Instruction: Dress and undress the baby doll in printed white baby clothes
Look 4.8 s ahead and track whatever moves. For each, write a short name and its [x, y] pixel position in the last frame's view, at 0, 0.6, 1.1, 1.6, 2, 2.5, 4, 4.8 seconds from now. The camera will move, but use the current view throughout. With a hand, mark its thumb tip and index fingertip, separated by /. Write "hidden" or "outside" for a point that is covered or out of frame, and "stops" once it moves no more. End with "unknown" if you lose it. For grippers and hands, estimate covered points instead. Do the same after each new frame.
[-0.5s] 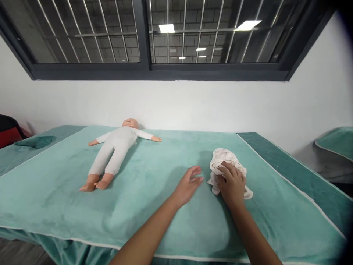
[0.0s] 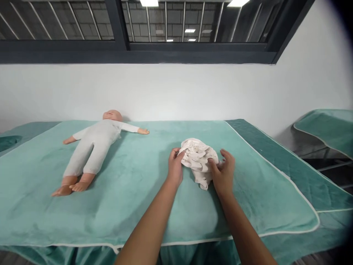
printed white baby shirt: [194, 155] [178, 149] [167, 141] [186, 137] [180, 136] [154, 156] hidden hidden
crumpled printed white baby pants: [203, 168] [201, 158] [177, 150] [212, 162] [198, 186] [194, 182] hidden hidden
left hand: [185, 151]/[183, 152] [160, 140]/[160, 142] [165, 111]/[164, 116] [194, 97]/[195, 104] [171, 91]/[170, 99] [130, 145]/[130, 152] unknown
right hand: [212, 160]/[218, 152] [223, 158]/[224, 158] [205, 160]/[205, 159] [212, 160]/[219, 148] [198, 178]/[196, 158] [204, 174]/[197, 172] unknown

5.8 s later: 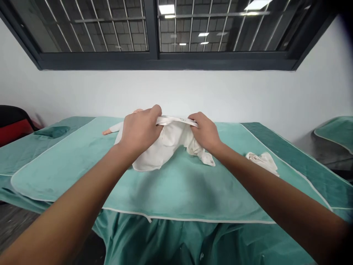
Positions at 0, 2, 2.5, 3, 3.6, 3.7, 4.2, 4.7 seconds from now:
printed white baby shirt: [168, 140] [184, 149] stops
left hand: [156, 125]/[157, 121] [171, 137]/[166, 136] [172, 138]/[167, 137] [172, 140]/[167, 141] [175, 143]/[172, 137] [175, 143]/[172, 138] [173, 147]/[171, 143] [169, 150]/[169, 151]

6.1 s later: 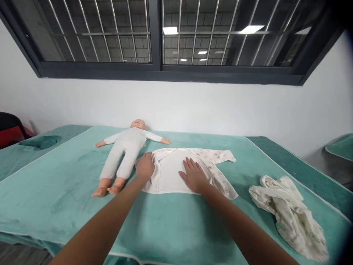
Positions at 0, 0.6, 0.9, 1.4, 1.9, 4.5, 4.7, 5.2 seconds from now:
baby doll: [129, 144] [129, 144] [129, 144] [129, 144] [129, 144] [189, 166] [187, 165] [189, 171]
printed white baby shirt: [178, 169] [176, 170] [176, 170] [178, 171] [183, 170] [159, 174] stops
left hand: [149, 162]/[152, 155] [150, 156]/[154, 156] [153, 160]/[156, 155] [144, 169]/[143, 168] [141, 172]/[141, 168] [184, 170]/[181, 165] [181, 169]/[179, 165] [175, 168]/[175, 167]
right hand: [180, 171]/[183, 161] [177, 168]/[179, 158] [176, 166]/[179, 157] [173, 164]/[177, 155] [163, 195]/[160, 179] unknown

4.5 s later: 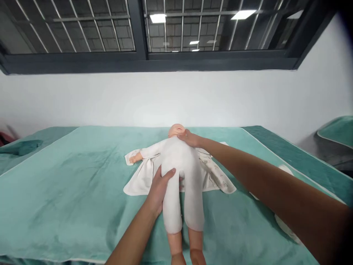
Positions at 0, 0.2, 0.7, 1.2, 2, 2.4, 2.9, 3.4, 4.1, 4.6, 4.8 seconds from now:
baby doll: [181, 163] [179, 162] [182, 168] [188, 170] [186, 164] [189, 162] [187, 161] [175, 161] [178, 162] [175, 160] [175, 159]
printed white baby shirt: [152, 175] [152, 175] [152, 175] [159, 176] [161, 173] [161, 172] [160, 173] [155, 171] [155, 166] [149, 168] [149, 168]
left hand: [176, 168]/[173, 162] [173, 168]/[171, 163] [167, 167]/[168, 165] [145, 157]/[146, 158] [154, 158]/[154, 157] [154, 160]/[155, 157] [153, 160]/[154, 154] [154, 143]/[156, 145] [140, 162]/[140, 153] [123, 157]/[125, 150] [119, 163]/[122, 153]

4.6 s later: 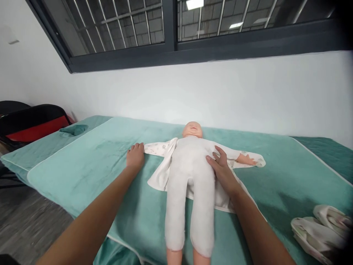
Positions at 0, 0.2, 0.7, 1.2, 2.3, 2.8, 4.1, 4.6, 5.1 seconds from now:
baby doll: [191, 165] [191, 164] [192, 166] [197, 168] hidden [199, 167] [200, 168] [197, 166] [198, 165]
printed white baby shirt: [164, 165] [164, 165] [166, 162] [178, 153] [184, 165] [191, 169] [219, 180] stops
left hand: [142, 150]/[144, 143] [138, 154]/[141, 146] [164, 164]/[165, 163] [197, 170]/[198, 168] [189, 139]/[189, 134] [197, 143]/[199, 141] [223, 152]/[229, 151] [228, 146]/[229, 140] [226, 146]/[235, 142]

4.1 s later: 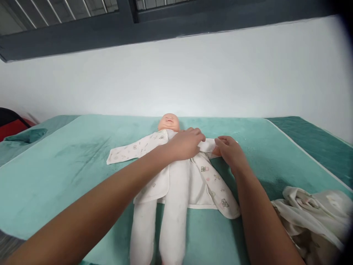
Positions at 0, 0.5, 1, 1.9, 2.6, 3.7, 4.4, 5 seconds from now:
baby doll: [170, 169] [168, 166] [166, 167] [165, 162] [166, 164] [163, 163] [160, 170] [160, 170]
printed white baby shirt: [196, 177] [195, 179] [195, 179] [197, 174] [191, 173] [189, 172] [178, 160] [165, 167]
left hand: [197, 146]/[204, 144] [203, 139]/[204, 131] [199, 140]/[209, 134] [199, 143]/[202, 135] [200, 148]/[205, 146] [200, 140]/[201, 139] [171, 134]/[178, 134] [155, 132]/[159, 132]
right hand: [216, 139]/[217, 139] [192, 162]/[196, 165] [199, 148]/[201, 153] [220, 134]/[221, 139] [198, 151]/[204, 165] [204, 142]/[205, 153] [179, 165]/[186, 172] [173, 177]/[171, 182]

